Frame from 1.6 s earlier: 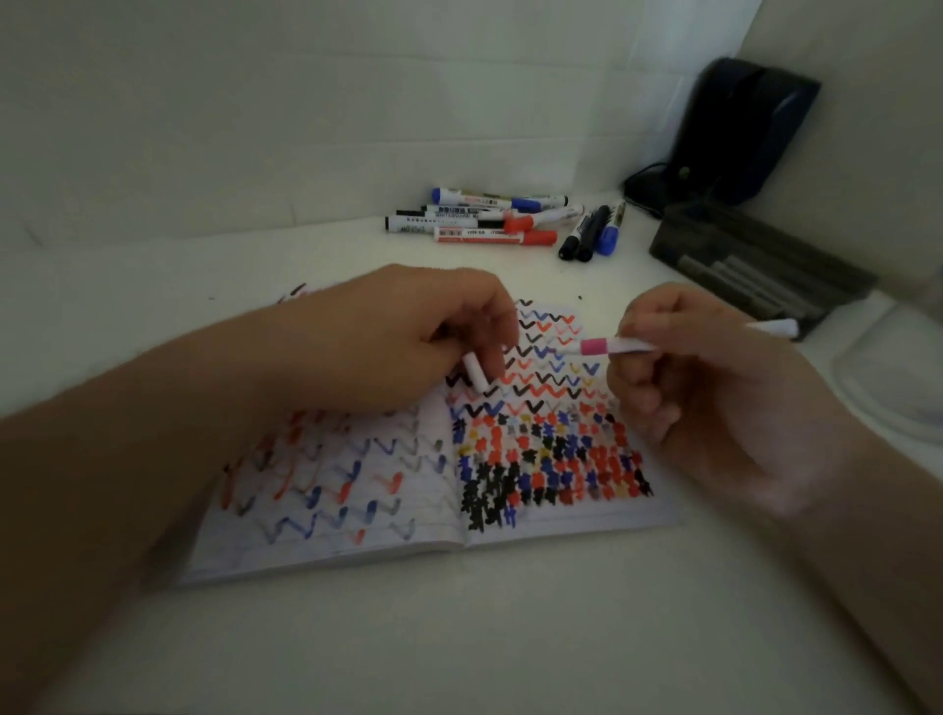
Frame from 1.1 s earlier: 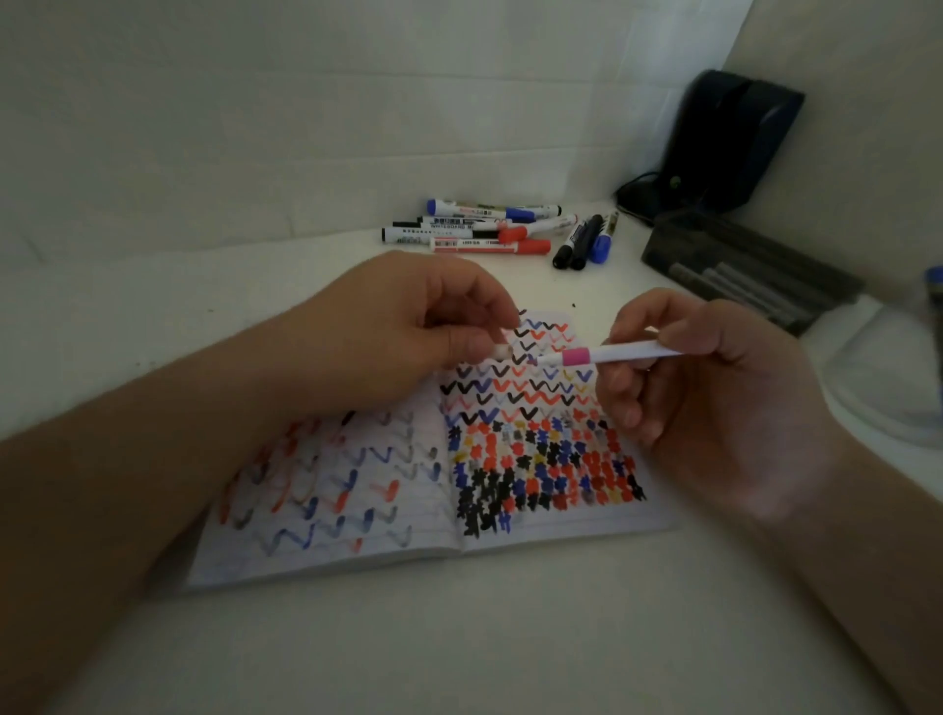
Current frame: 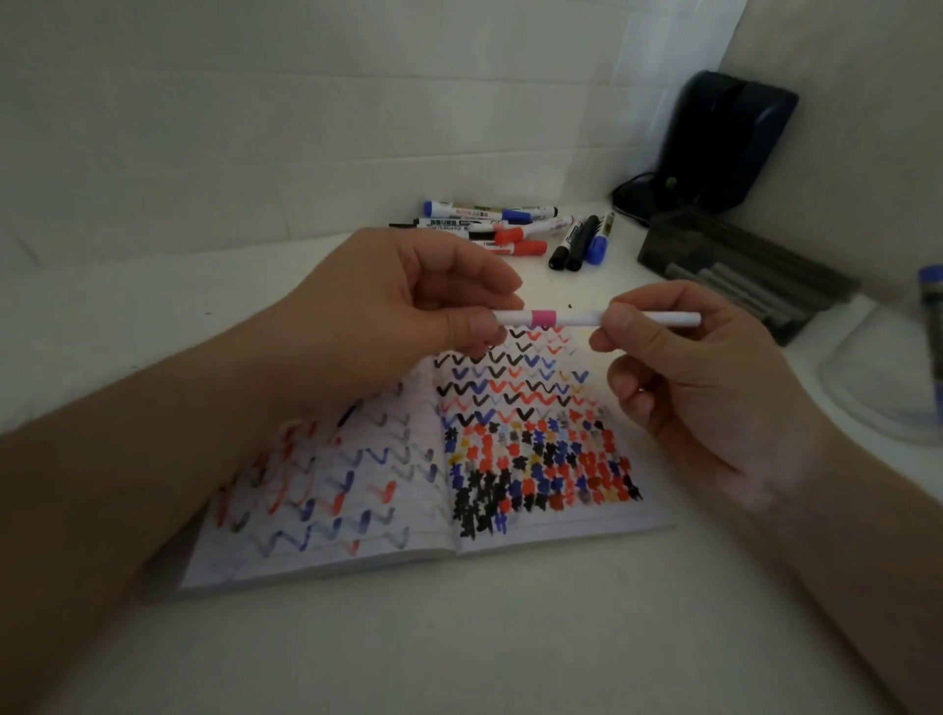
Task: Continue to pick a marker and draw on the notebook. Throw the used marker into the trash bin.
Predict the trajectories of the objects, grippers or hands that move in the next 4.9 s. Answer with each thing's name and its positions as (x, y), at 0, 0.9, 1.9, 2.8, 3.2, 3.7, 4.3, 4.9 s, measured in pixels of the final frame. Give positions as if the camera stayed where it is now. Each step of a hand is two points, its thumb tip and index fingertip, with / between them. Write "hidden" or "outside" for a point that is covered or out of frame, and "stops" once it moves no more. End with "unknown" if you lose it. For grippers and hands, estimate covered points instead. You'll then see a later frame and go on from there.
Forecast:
white pen with magenta band: (589, 318) (570, 347) outside hidden hidden hidden hidden hidden
thick red whiteboard marker: (504, 249) (504, 249) hidden hidden (489, 246) (527, 247) (614, 292) (622, 302)
left hand: (498, 334)/(512, 292) (536, 342)/(538, 345) outside (573, 285)/(598, 273) (452, 249)/(444, 236) (550, 217)/(541, 204) (536, 309)/(530, 322) (576, 313)/(553, 344)
right hand: (607, 322)/(602, 315) (628, 337)/(608, 343) outside (673, 277)/(657, 269) (549, 306)/(543, 297) (515, 304)/(537, 212) (540, 278)/(556, 298) (546, 286)/(587, 312)

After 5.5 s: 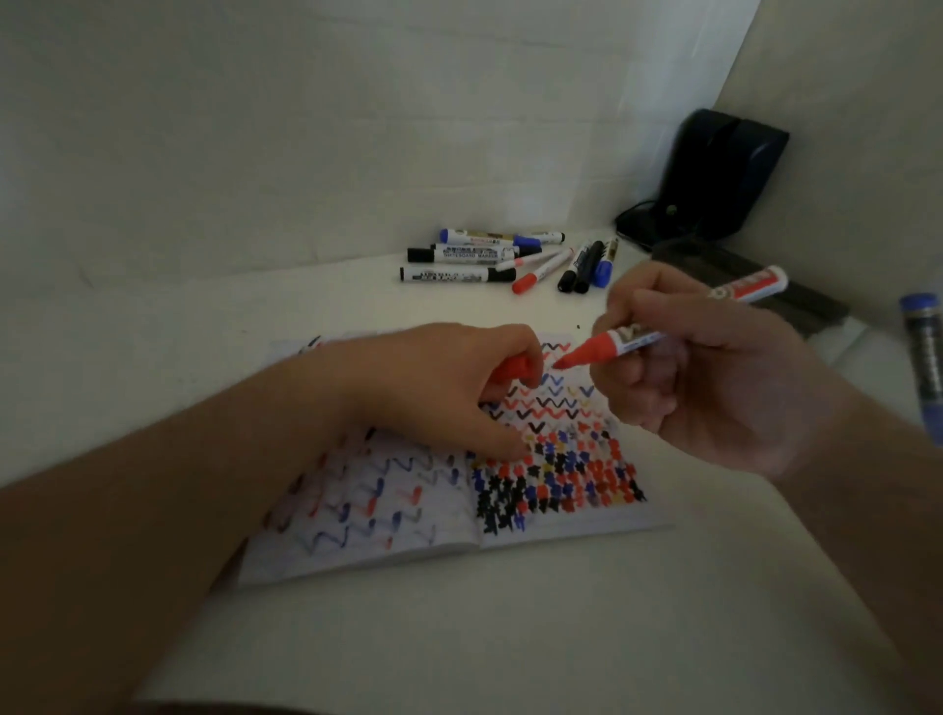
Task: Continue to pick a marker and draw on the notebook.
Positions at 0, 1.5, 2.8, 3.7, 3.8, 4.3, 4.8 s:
thick red whiteboard marker: (666, 321) (629, 449) (677, 365) (607, 339) (608, 339) (714, 365) outside
left hand: (538, 450)/(546, 379) (545, 469)/(551, 405) (541, 398)/(549, 384) (563, 315)/(559, 330) (565, 320)/(558, 334) (660, 383)/(663, 376) outside
right hand: (637, 327)/(631, 328) (555, 477)/(597, 480) (609, 365)/(623, 372) (647, 345)/(632, 335) (641, 348)/(632, 337) (776, 319)/(767, 356) outside

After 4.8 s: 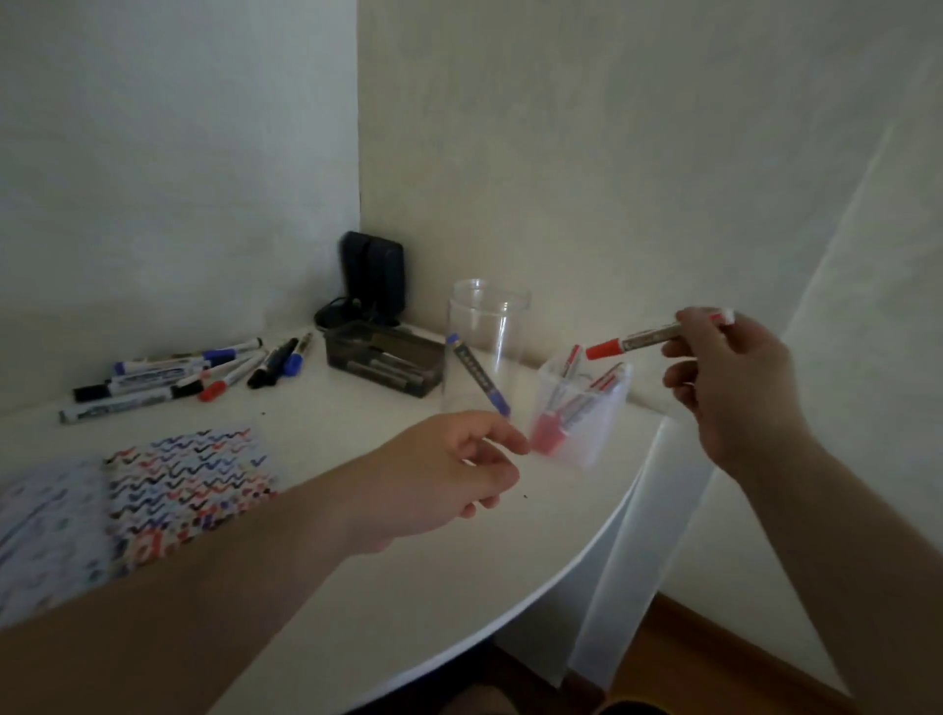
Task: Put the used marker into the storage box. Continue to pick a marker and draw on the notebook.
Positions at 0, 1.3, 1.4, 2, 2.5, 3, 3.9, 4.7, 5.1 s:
white pen with peach band: hidden (180, 398) (181, 391) (176, 410) (184, 415) (180, 376) (179, 406) (170, 426) (202, 484)
left hand: (515, 470)/(531, 451) (181, 446)/(198, 442) (162, 437)/(179, 422) (168, 425)/(176, 411) (154, 426)/(150, 422) (128, 394)/(126, 399) (173, 423)/(151, 437) (189, 466)/(197, 477) (201, 539)/(206, 499)
right hand: (685, 312)/(676, 321) (182, 366)/(172, 372) (206, 356)/(188, 363) (228, 402)/(212, 391) (234, 407)/(212, 386) (182, 383)/(220, 405) (157, 411)/(195, 417) (181, 476)/(219, 458) (200, 532)/(218, 522)

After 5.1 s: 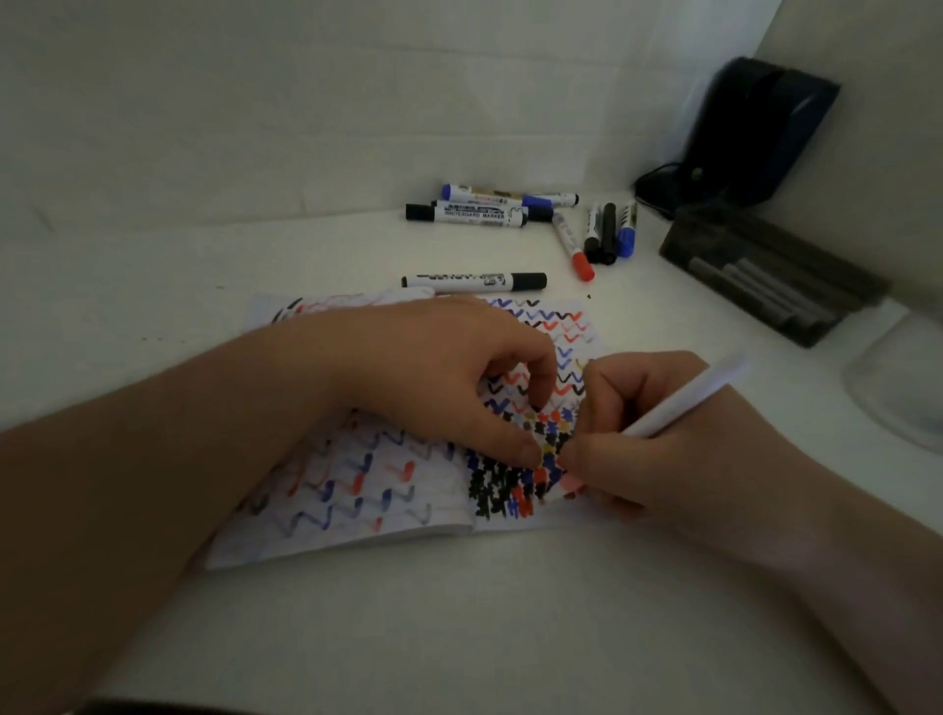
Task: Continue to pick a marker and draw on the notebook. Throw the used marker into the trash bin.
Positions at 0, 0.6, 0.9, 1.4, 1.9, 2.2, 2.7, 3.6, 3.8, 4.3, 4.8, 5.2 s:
white pen with peach band: (651, 422) (651, 429) (650, 430) (655, 423) (691, 361) (659, 344) (640, 341) outside outside outside hidden hidden
white marker with black cap: (473, 282) (473, 282) (473, 282) (473, 282) (473, 282) (473, 282) (473, 282) (473, 282) (473, 282) (473, 282) (473, 282) (496, 286)
left hand: (555, 459)/(551, 398) (553, 458)/(549, 399) (551, 456)/(549, 399) (553, 459)/(550, 402) (510, 332)/(547, 325) (533, 342)/(550, 338) (541, 343)/(566, 334) outside outside outside (861, 381)/(915, 374) (487, 284)/(462, 286)
right hand: (560, 452)/(614, 467) (554, 462)/(616, 469) (565, 454)/(622, 465) (563, 447)/(619, 462) (597, 375)/(630, 375) (715, 337)/(645, 341) (673, 346)/(640, 326) outside outside outside outside (550, 281)/(544, 257)

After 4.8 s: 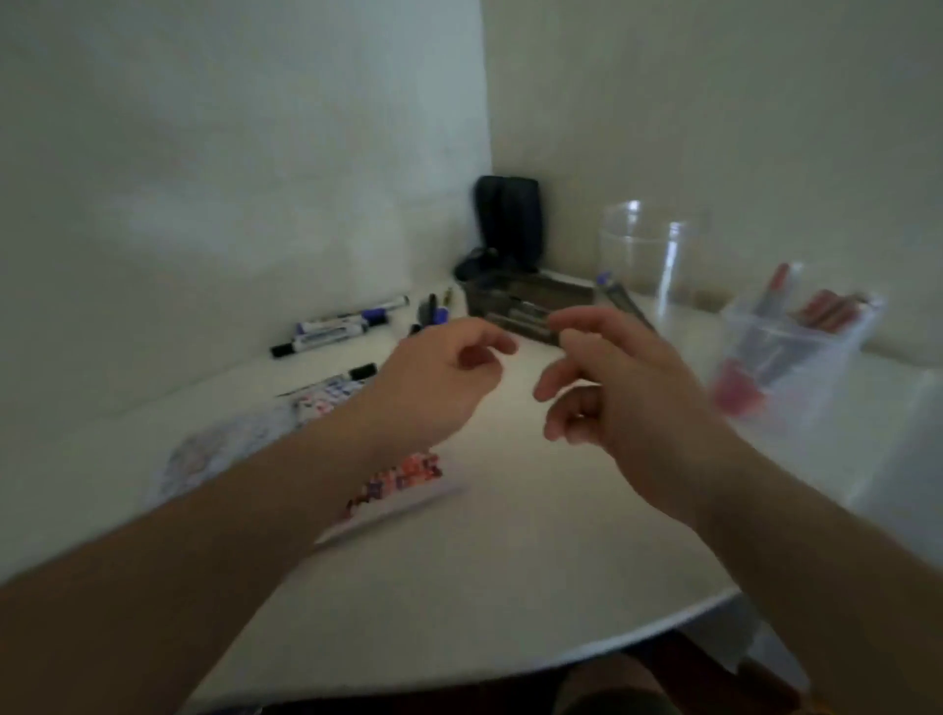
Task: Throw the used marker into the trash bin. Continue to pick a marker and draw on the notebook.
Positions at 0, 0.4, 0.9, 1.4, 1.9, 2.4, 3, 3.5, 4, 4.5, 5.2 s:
white marker with black cap: (332, 383) (327, 384) (358, 350) (357, 360) (329, 332) (369, 420) (382, 427) (384, 429) (382, 430) (386, 369) (366, 373)
left hand: (499, 368)/(520, 354) (323, 385)/(314, 392) (360, 394)/(345, 338) (342, 375)/(353, 364) (361, 462)/(363, 419) (356, 477)/(372, 423) (358, 477)/(371, 426) (357, 476)/(370, 428) (359, 474)/(372, 421) (339, 416)/(352, 398) (332, 382)/(352, 365)
right hand: (561, 338)/(542, 329) (359, 369)/(352, 354) (352, 334)/(341, 347) (361, 347)/(348, 341) (336, 326)/(339, 335) (331, 475)/(360, 459) (350, 475)/(374, 464) (348, 474)/(380, 467) (349, 476)/(373, 465) (408, 346)/(372, 368) (388, 367)/(396, 360)

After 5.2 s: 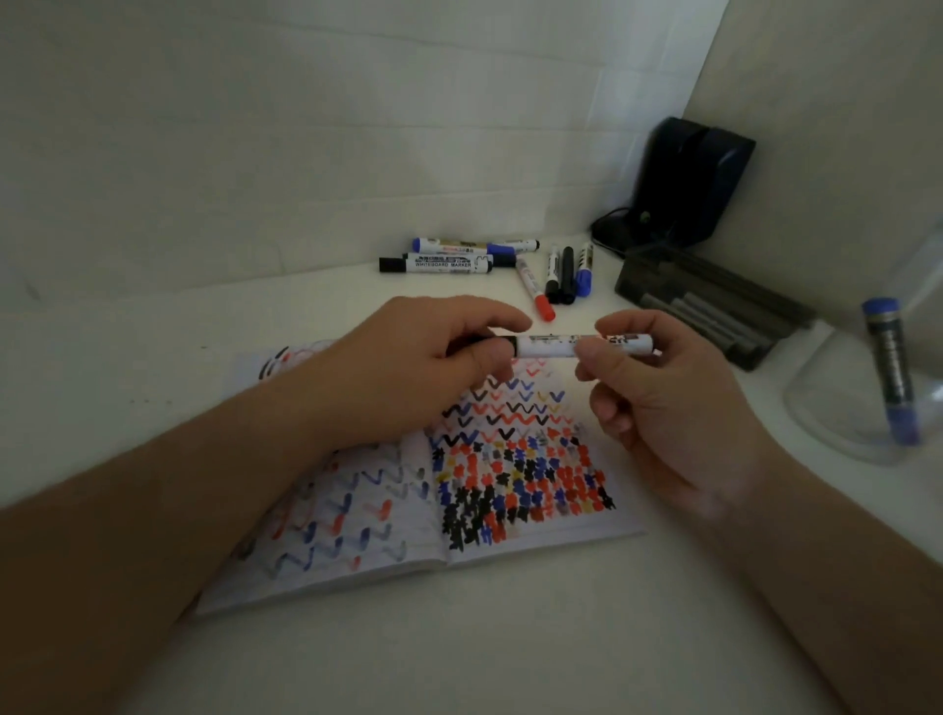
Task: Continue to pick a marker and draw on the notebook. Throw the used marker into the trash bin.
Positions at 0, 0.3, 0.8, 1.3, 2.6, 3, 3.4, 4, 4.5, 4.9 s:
white marker with black cap: (557, 345) (550, 335) (544, 348) outside hidden hidden hidden hidden hidden hidden
slim white marker with red ends: (535, 290) (535, 290) (535, 290) (535, 290) hidden (532, 285) (532, 289) (565, 335) (595, 314) (647, 427)
left hand: (507, 342)/(533, 327) (492, 291)/(494, 324) (506, 318)/(504, 345) (902, 547)/(910, 553) (784, 403)/(803, 394) (511, 377)/(517, 375) (517, 319)/(516, 350) (520, 347)/(537, 332) (541, 362)/(540, 330) (538, 472)/(542, 432)
right hand: (582, 344)/(585, 336) (595, 325)/(573, 339) (582, 341)/(570, 348) outside (924, 545)/(941, 499) (528, 295)/(553, 313) (544, 320)/(548, 345) (527, 295)/(497, 296) (568, 292)/(542, 280) (559, 488)/(589, 464)

